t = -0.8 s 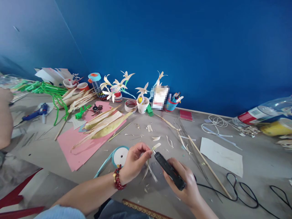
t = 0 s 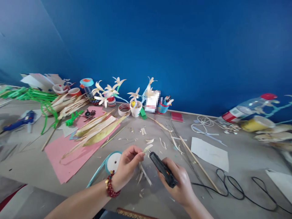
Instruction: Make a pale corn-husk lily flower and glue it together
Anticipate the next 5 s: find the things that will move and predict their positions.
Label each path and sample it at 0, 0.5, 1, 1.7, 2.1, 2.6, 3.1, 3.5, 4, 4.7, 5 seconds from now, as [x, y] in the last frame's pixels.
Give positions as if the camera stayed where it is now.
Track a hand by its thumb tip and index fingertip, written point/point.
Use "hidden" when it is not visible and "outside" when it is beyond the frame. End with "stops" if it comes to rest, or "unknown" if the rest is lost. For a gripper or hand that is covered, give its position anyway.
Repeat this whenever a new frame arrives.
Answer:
black hot glue gun: [162, 169] [223, 174] [219, 172] [223, 176] stops
pale corn-husk flower on a thin stem: [145, 151] [141, 148] [146, 154] [148, 159] [149, 159] [145, 155] [144, 151] [147, 156] [146, 154] [147, 156] [148, 157]
small corn-husk petal: [144, 131] [144, 131] [144, 131] [144, 131] [142, 130] [148, 141] [151, 157] [152, 158] [152, 161] [156, 164] [154, 162]
left hand: [142, 153]/[140, 157] [139, 151]/[137, 156] [143, 156]/[141, 161] [147, 160]/[144, 166] [147, 161]/[144, 166] [143, 157]/[141, 162] [142, 154]/[141, 158] [146, 158]/[144, 161] stops
right hand: [160, 170]/[162, 172] [226, 181]/[224, 173] [212, 165]/[211, 161] [149, 134]/[147, 134] [144, 131]/[141, 129] [151, 134]/[152, 135] [157, 159]/[159, 156] [158, 156]/[157, 155] [156, 161]/[155, 159] [154, 161]/[153, 163] [153, 160]/[152, 161]

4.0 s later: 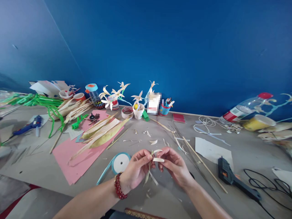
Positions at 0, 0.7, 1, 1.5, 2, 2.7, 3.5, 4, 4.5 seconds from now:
pale corn-husk flower on a thin stem: [153, 153] [154, 155] [155, 156] [155, 156] [156, 156] [155, 158] [158, 164] stops
small corn-husk petal: [158, 160] [162, 163] [161, 162] [159, 161] [160, 162] [157, 162] [163, 170] [162, 170] [158, 168]
left hand: [152, 155]/[150, 160] [152, 157]/[150, 160] [153, 157]/[151, 161] [153, 157]/[151, 162] [154, 158]/[151, 162] [154, 160]/[152, 163] [156, 163]/[154, 167] stops
right hand: [162, 160]/[162, 158] [160, 161]/[160, 163] [160, 159]/[158, 160] [160, 158]/[159, 160] [159, 159]/[160, 161] [158, 160]/[159, 164] [160, 164]/[158, 167] [159, 164]/[159, 168] [158, 164]/[158, 165]

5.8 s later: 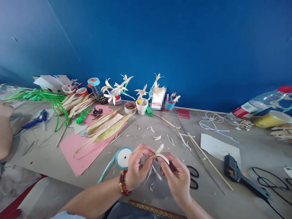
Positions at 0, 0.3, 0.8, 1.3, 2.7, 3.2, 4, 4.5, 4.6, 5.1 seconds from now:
pale corn-husk flower on a thin stem: [157, 154] [158, 157] [159, 158] [159, 159] [159, 158] [158, 156] [152, 142] [154, 147] [154, 148] [155, 150]
small corn-husk petal: [163, 158] [165, 160] [166, 162] [167, 162] [167, 163] [165, 161] [157, 145] [159, 151] [160, 152] [161, 154]
left hand: [152, 155]/[154, 158] [153, 157]/[155, 161] [153, 158]/[155, 162] [155, 159]/[156, 163] [154, 158]/[157, 162] [154, 157]/[155, 160] [149, 145]/[148, 147] [149, 150]/[149, 151] [149, 150]/[150, 153] [151, 153]/[152, 155]
right hand: [160, 159]/[157, 160] [161, 160]/[159, 161] [159, 160]/[162, 168] [160, 160]/[162, 167] [161, 159]/[162, 166] [160, 159]/[160, 156] [184, 168]/[182, 169] [182, 154]/[186, 168] [179, 156]/[186, 170] [169, 165]/[167, 167]

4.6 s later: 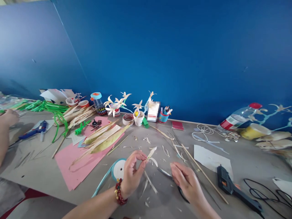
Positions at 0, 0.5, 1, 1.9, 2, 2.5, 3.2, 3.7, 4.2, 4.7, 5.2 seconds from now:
black hot glue gun: [230, 186] [230, 186] [230, 186] [230, 186] [230, 186] [230, 186] [232, 188] [235, 189] [276, 183] [172, 172] [168, 179]
pale corn-husk flower on a thin stem: [149, 158] [150, 159] [149, 153] [149, 156] [150, 156] [149, 158] [150, 156] [151, 157] [149, 155] [144, 150] [147, 154]
small corn-husk petal: [154, 161] [155, 163] [146, 154] [149, 151] [149, 151] [147, 152] [148, 151] [148, 152] [147, 150] [141, 146] [144, 150]
left hand: [144, 160]/[145, 162] [146, 162]/[146, 164] [147, 159]/[144, 161] [149, 161]/[146, 163] [150, 162]/[147, 163] [149, 161]/[148, 164] [149, 161]/[148, 163] [148, 161]/[148, 163] [147, 158]/[146, 160] [142, 154]/[141, 157] [144, 157]/[143, 159]
right hand: [171, 165]/[179, 179] [163, 175]/[161, 177] [148, 162]/[147, 166] [150, 164]/[150, 168] [150, 164]/[151, 168] [149, 164]/[149, 163] [238, 195]/[233, 180] [237, 196]/[236, 187] [265, 182]/[254, 175] [165, 175]/[165, 172] [164, 179]/[163, 174]

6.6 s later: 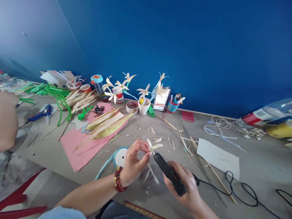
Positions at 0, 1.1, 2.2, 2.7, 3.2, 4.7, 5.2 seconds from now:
black hot glue gun: [170, 173] [168, 172] [218, 182] [243, 187] stops
pale corn-husk flower on a thin stem: [151, 148] [151, 148] [136, 134] [148, 143] [150, 145] [155, 151] [154, 149]
small corn-husk petal: [149, 143] [149, 143] [132, 130] [145, 138] [148, 140] [155, 145] [154, 144]
small corn-husk petal: [158, 140] [158, 140] [158, 140] [158, 140] [160, 140] [160, 154] [161, 160]
left hand: [149, 152]/[147, 155] [148, 151]/[147, 155] [137, 140]/[134, 142] [146, 147]/[145, 151] [148, 150]/[146, 154] [155, 156]/[152, 158] [153, 154]/[151, 157]

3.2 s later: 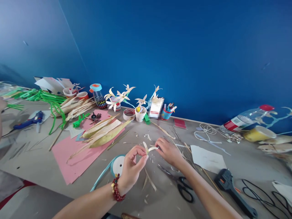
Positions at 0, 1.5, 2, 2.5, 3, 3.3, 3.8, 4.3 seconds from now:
pale corn-husk flower on a thin stem: [148, 151] [153, 156] [152, 154] [153, 156] stops
small corn-husk petal: [146, 146] [153, 150] stops
small corn-husk petal: [156, 147] [157, 159] [159, 165] [163, 166] [158, 162] [156, 161] stops
left hand: [146, 155]/[144, 159] [153, 161]/[150, 163] [152, 159]/[150, 162] [152, 160]/[149, 162] [152, 161]/[149, 163] [152, 161]/[149, 164] stops
right hand: [158, 147]/[156, 149] [163, 161]/[158, 160] [164, 167]/[159, 165] [163, 165]/[163, 168] [159, 163]/[157, 163] [158, 161]/[156, 161] stops

